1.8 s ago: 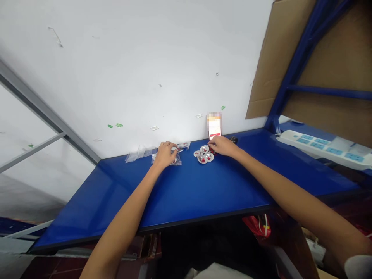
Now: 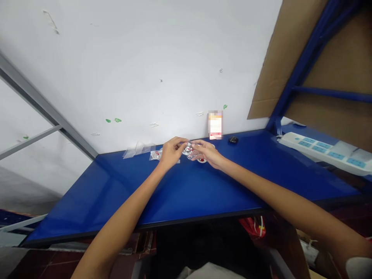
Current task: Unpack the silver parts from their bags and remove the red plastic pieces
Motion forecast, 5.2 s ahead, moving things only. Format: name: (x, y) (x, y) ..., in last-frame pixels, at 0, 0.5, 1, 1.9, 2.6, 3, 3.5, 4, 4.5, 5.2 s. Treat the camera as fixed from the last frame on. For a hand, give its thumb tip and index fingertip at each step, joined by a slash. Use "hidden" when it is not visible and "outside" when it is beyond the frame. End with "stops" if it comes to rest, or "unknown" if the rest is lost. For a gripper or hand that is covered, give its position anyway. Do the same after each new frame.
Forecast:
clear plastic bag: (191, 150) (184, 145) (146, 134) (144, 148) (139, 147) stops
round silver part with red piece: (188, 149) (190, 153) (192, 149) (194, 149) (194, 149) (191, 149) (187, 148) (188, 150) (189, 152) (193, 157)
round silver part with red piece: (190, 150) (191, 154) (194, 152) (195, 151) (197, 148) (194, 149) (199, 145) (196, 151) (200, 148) (203, 148)
left hand: (187, 143)/(189, 143) (179, 135)/(181, 135) (134, 130)/(133, 128) (140, 149)/(144, 149) (196, 155)/(196, 149) (189, 149)/(190, 151) (189, 148)/(186, 149) (188, 147)/(188, 148) (188, 153)/(186, 155) (191, 158)/(193, 155)
right hand: (193, 144)/(192, 144) (189, 151)/(187, 151) (191, 149)/(190, 148) (192, 149)/(193, 149) (192, 149)/(196, 148) (192, 152)/(192, 149) (197, 146)/(199, 143) (194, 153)/(191, 150) (195, 151)/(195, 147) (204, 144)/(198, 142)

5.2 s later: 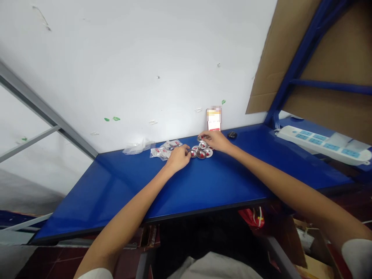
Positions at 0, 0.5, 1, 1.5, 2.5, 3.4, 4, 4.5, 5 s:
clear plastic bag: hidden hidden (170, 155) (173, 152) (185, 140) (190, 143) (195, 133) (199, 129) (202, 125)
round silver part with red piece: hidden hidden (170, 155) (170, 152) (186, 142) (184, 150) (178, 144) (192, 145) (196, 142)
left hand: (191, 154)/(192, 151) (184, 149)/(187, 148) (163, 141)/(167, 141) (172, 157)/(175, 155) (183, 141)/(185, 140) (187, 145)/(188, 146) (178, 146)/(179, 141) (196, 148)/(197, 146) (202, 143)/(198, 144)
right hand: (202, 140)/(197, 138) (199, 139)/(195, 138) (196, 142)/(193, 141) (194, 146)/(190, 149) (190, 141)/(192, 141) (192, 137)/(191, 132) (203, 127)/(205, 124) (207, 124)/(209, 121) (212, 122)/(212, 119)

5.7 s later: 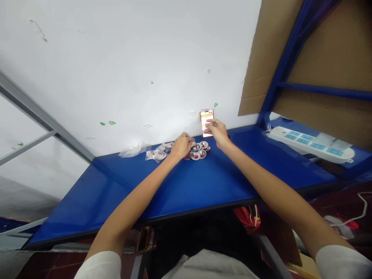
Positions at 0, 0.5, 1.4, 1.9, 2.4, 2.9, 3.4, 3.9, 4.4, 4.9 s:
clear plastic bag: (196, 129) (194, 133) (132, 145) (133, 147) (127, 150) (127, 150) (127, 150) (127, 150) (127, 150) hidden
clear plastic bag: hidden hidden (159, 157) (159, 157) (161, 155) (161, 146) (179, 145) (171, 145) (170, 143) (152, 135)
round silver part with red piece: hidden hidden hidden hidden hidden (162, 144) (181, 144) (176, 151) (179, 152) (183, 147)
round silver part with red piece: hidden hidden hidden hidden hidden (163, 146) (182, 146) (178, 152) (180, 153) (184, 149)
left hand: (191, 142)/(195, 140) (184, 142)/(185, 143) (127, 140)/(125, 137) (133, 138)/(123, 135) (162, 164)/(159, 155) (161, 144)/(162, 149) (182, 143)/(179, 144) (168, 135)/(171, 139) (167, 135)/(169, 139) (144, 131)/(146, 130)
right hand: (205, 125)/(207, 122) (201, 128)/(202, 124) (191, 141)/(190, 137) (191, 143)/(188, 139) (190, 144)/(186, 141) (184, 149)/(181, 146) (183, 148)/(183, 143) (178, 158)/(176, 153) (179, 154)/(177, 152) (182, 149)/(181, 147)

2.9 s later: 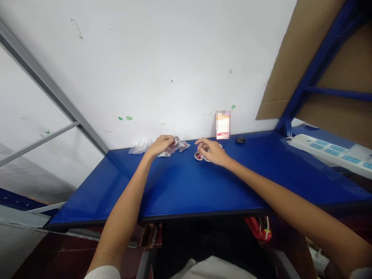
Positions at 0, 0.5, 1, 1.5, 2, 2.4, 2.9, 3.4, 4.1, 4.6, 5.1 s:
clear plastic bag: (176, 143) (196, 144) (190, 142) (189, 141) (171, 131) (144, 142) stops
round silver part with red piece: (176, 142) (195, 143) (190, 150) (193, 151) (197, 147) (194, 147) (194, 150) (193, 144) (192, 143) (188, 157) hidden
round silver part with red piece: (177, 143) (196, 145) (192, 151) (194, 152) (198, 149) (196, 147) (196, 150) (196, 144) (197, 148) (200, 144) hidden
left hand: (175, 142)/(175, 147) (197, 142)/(193, 143) (183, 133)/(185, 137) (182, 133)/(183, 137) (159, 127)/(161, 127) (134, 140)/(133, 140) (159, 134)/(159, 134) (198, 150)/(195, 148) (196, 143)/(193, 145) (189, 157)/(183, 158) (209, 151)/(208, 154)
right hand: (198, 148)/(195, 146) (197, 148)/(197, 143) (192, 157)/(189, 152) (192, 154)/(190, 151) (196, 148)/(195, 146) (195, 149)/(193, 145) (192, 153)/(191, 150) (194, 149)/(196, 146) (197, 143)/(195, 142) (199, 141)/(197, 143) (206, 134)/(211, 148)

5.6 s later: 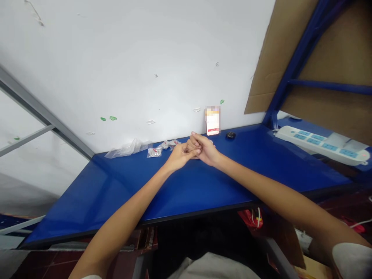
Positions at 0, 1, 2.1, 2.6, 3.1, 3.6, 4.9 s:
round silver part with red piece: hidden (176, 150) (180, 142) (185, 142) (181, 143) stops
round silver part with red piece: hidden (193, 148) (191, 143) (192, 142) (189, 146) (200, 131) (198, 137)
left hand: (202, 152)/(197, 153) (181, 154)/(182, 155) (187, 141)/(187, 142) (186, 147)/(190, 141) (184, 144)/(185, 144) (178, 144)/(178, 147) (180, 144)/(179, 145)
right hand: (191, 131)/(199, 146) (188, 147)/(190, 152) (186, 147)/(184, 142) (190, 139)/(190, 140) (189, 145)/(186, 146) (198, 128)/(199, 131) (198, 136)/(197, 134)

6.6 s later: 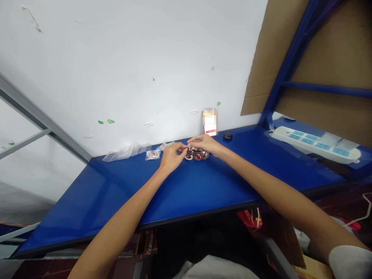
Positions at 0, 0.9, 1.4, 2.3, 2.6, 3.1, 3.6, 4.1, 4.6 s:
clear plastic bag: (153, 155) (154, 155) (152, 153) (179, 147) (180, 147) (185, 145) (194, 134) (203, 148) (203, 155)
round silver part with red piece: (155, 155) (156, 155) (153, 152) (180, 149) (181, 147) (183, 152) (179, 150) (180, 147) (187, 147)
left hand: (186, 150)/(188, 149) (153, 157)/(157, 149) (153, 157)/(150, 154) (178, 139)/(184, 141) (179, 139)/(182, 140) (181, 142)/(185, 145) (180, 150)/(181, 145) (186, 146)/(183, 146) (188, 148)/(188, 149)
right hand: (188, 145)/(188, 145) (200, 142)/(198, 143) (194, 142)/(192, 140) (181, 150)/(184, 147) (183, 148)/(186, 146) (189, 141)/(191, 141) (200, 127)/(202, 129) (198, 139)/(198, 145) (191, 145)/(190, 144)

